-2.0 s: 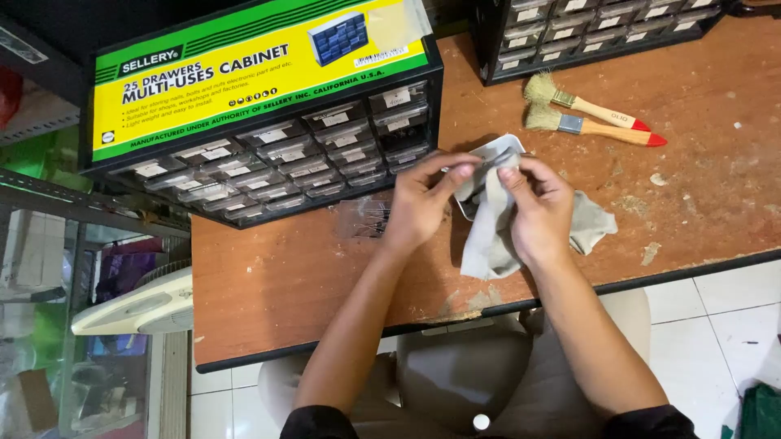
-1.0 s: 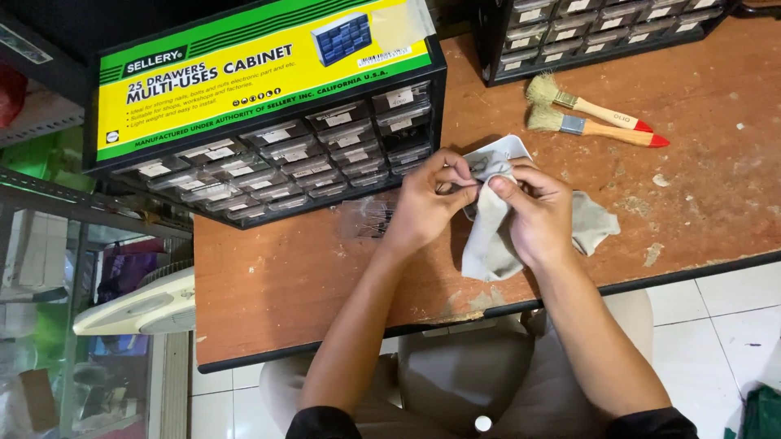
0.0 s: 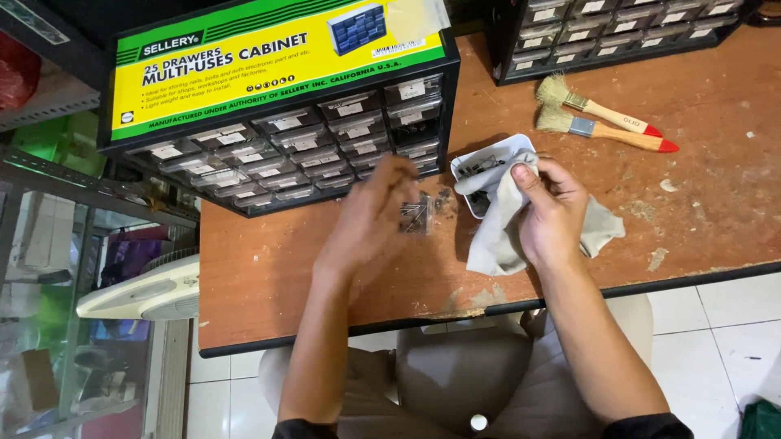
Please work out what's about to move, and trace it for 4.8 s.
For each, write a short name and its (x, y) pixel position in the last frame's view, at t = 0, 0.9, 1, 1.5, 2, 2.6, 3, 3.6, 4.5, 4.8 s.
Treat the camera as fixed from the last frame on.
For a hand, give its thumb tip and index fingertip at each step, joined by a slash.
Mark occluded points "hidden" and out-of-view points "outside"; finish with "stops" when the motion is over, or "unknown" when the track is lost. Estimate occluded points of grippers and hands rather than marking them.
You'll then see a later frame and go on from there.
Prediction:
small black diodes with wire leads: hidden hidden (474, 187) (467, 190) (475, 177) (473, 185) (473, 178) stops
left hand: (403, 198)/(417, 177) (471, 189)/(489, 141) (466, 194)/(495, 148) (489, 189)/(490, 177) (476, 179)/(476, 173) (471, 189)/(473, 183) (472, 184)/(471, 176) (450, 164)/(449, 158) (476, 195)/(481, 164) (469, 190)/(471, 165)
right hand: (513, 163)/(520, 162) (475, 189)/(478, 180) (469, 193)/(473, 183) (493, 175)/(496, 170) (520, 158)/(523, 152) (506, 169)/(509, 168) (477, 187)/(480, 189) (495, 175)/(494, 181) (477, 184)/(485, 177) (512, 165)/(518, 162)

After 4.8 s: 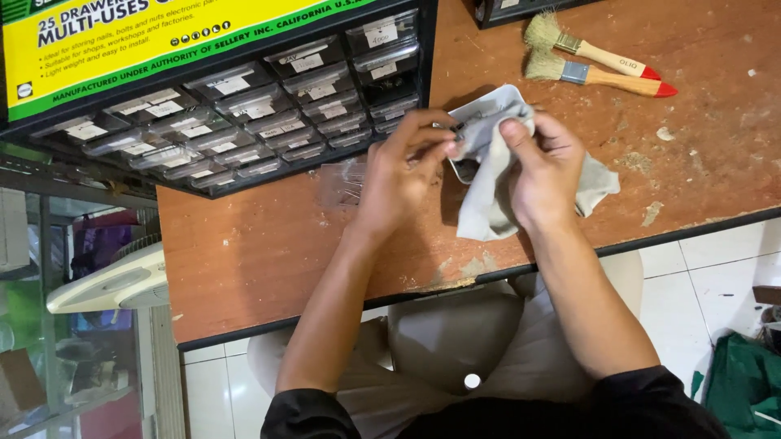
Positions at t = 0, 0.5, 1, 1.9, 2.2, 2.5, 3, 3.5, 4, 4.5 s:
grey cloth: (491, 182) (478, 187) (505, 160) (514, 162) (508, 150) (483, 175) (487, 171) (475, 183) (465, 194) (464, 180)
small black diodes with wire leads: hidden hidden hidden hidden hidden hidden (443, 133) (461, 147) (459, 143) (453, 126)
left hand: (454, 151)/(455, 123) (462, 162)/(457, 137) (351, 179)/(364, 171) (444, 138)/(452, 150) (436, 106)/(437, 99) (451, 140)/(450, 134) (439, 145)/(444, 145) (460, 156)/(459, 155) (455, 147)/(457, 139) (442, 144)/(445, 120)
right hand: (499, 119)/(506, 116) (476, 136)/(483, 141) (537, 95)/(535, 102) (562, 100)/(557, 108) (543, 109)/(540, 114) (489, 128)/(498, 118) (493, 126)/(500, 121) (478, 137)/(477, 133) (455, 154)/(462, 150) (466, 146)/(467, 147)

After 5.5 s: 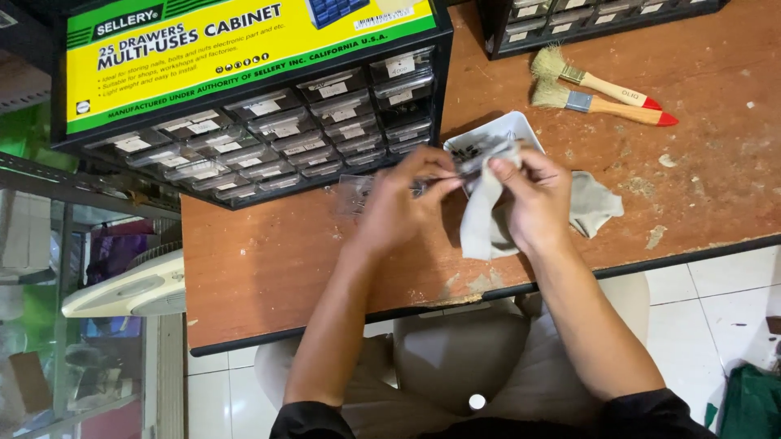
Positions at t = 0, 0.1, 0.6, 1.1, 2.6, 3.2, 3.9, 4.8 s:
grey cloth: (484, 201) (499, 188) (509, 182) (516, 183) (484, 192) (480, 199) (477, 199) (490, 214)
small black diodes with wire leads: (454, 178) (428, 175) hidden hidden hidden hidden hidden hidden
small black diodes with wire leads: hidden hidden hidden hidden (480, 140) (463, 165) (466, 165) (457, 181)
left hand: (465, 188)/(460, 166) (431, 187)/(427, 170) (431, 187)/(448, 175) (444, 171)/(451, 173) (471, 147)/(476, 133) (472, 168)/(467, 158) (469, 172)/(470, 166) (467, 186)/(464, 177)
right hand: (487, 156)/(494, 153) (515, 143)/(518, 139) (530, 128)/(532, 129) (537, 129)/(538, 134) (483, 150)/(488, 141) (471, 161)/(480, 147) (474, 161)/(476, 149) (481, 183)/(481, 179)

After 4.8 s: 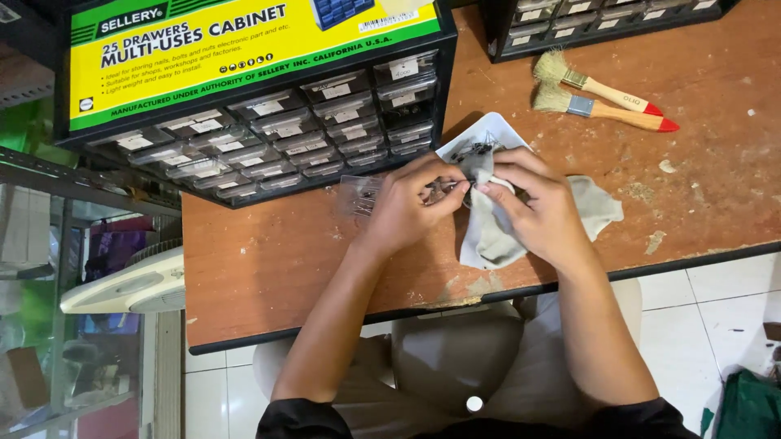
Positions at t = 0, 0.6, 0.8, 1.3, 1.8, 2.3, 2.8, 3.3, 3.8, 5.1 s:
grey cloth: (489, 217) (476, 211) (477, 202) (490, 202) (499, 192) (483, 204) (501, 185) (471, 211) (471, 210) (493, 197)
small black diodes with wire leads: (456, 184) (436, 161) (460, 164) (468, 178) (465, 177) (457, 192) (447, 188) (438, 185) (439, 181) (448, 159)
left hand: (467, 189)/(464, 180) (424, 148)/(434, 139) (455, 168)/(464, 153) (473, 186)/(463, 163) (466, 183)/(452, 163) (466, 200)/(454, 175) (387, 180)/(396, 172) (462, 189)/(458, 148) (461, 184)/(459, 173) (444, 162)/(445, 157)
right hand: (481, 186)/(480, 182) (472, 177)/(475, 179) (471, 166)/(472, 154) (495, 162)/(500, 148) (513, 154)/(510, 146) (484, 169)/(485, 161) (523, 150)/(523, 140) (460, 186)/(463, 174) (473, 183)/(470, 172) (508, 156)/(513, 143)

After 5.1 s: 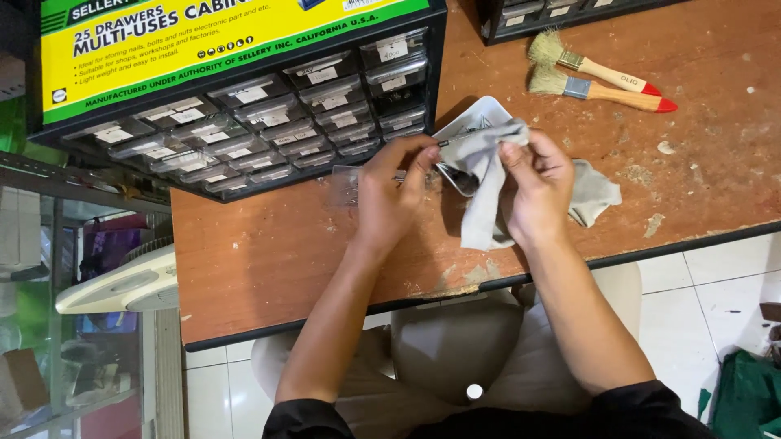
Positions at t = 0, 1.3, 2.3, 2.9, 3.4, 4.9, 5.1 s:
grey cloth: (488, 183) (463, 197) (493, 184) (535, 173) (528, 176) (480, 196) (482, 198)
left hand: (436, 149)/(438, 143) (446, 163)/(449, 141) (419, 177)/(422, 163) (455, 170)/(464, 158) (461, 165)/(459, 165) (473, 146)/(468, 124) (481, 152)/(476, 131)
right hand: (502, 140)/(507, 127) (461, 163)/(461, 159) (507, 132)/(511, 133) (592, 122)/(583, 124) (577, 123)/(568, 133) (475, 151)/(479, 139) (479, 153)/(477, 144)

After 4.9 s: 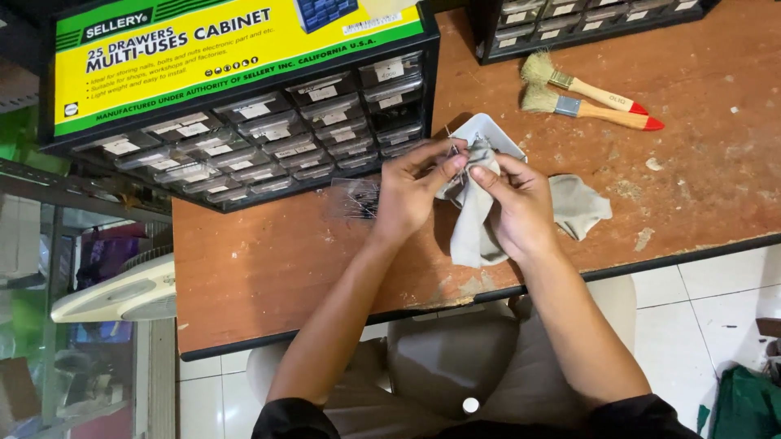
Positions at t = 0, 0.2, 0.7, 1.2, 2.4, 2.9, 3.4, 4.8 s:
small black diodes with wire leads: (456, 151) (462, 161) (436, 150) (431, 165) (456, 172) (462, 173) (458, 171) (455, 180)
left hand: (468, 162)/(464, 141) (476, 168)/(472, 148) (433, 154)/(451, 140) (424, 157)/(440, 141) (468, 181)/(467, 175) (465, 180)/(462, 178) (460, 179)/(457, 170) (462, 187)/(458, 178)
right hand: (471, 166)/(474, 155) (474, 168)/(473, 159) (486, 171)/(483, 164) (486, 171)/(483, 165) (475, 167)/(476, 155) (485, 162)/(483, 154) (489, 164)/(490, 152) (467, 177)/(473, 171)

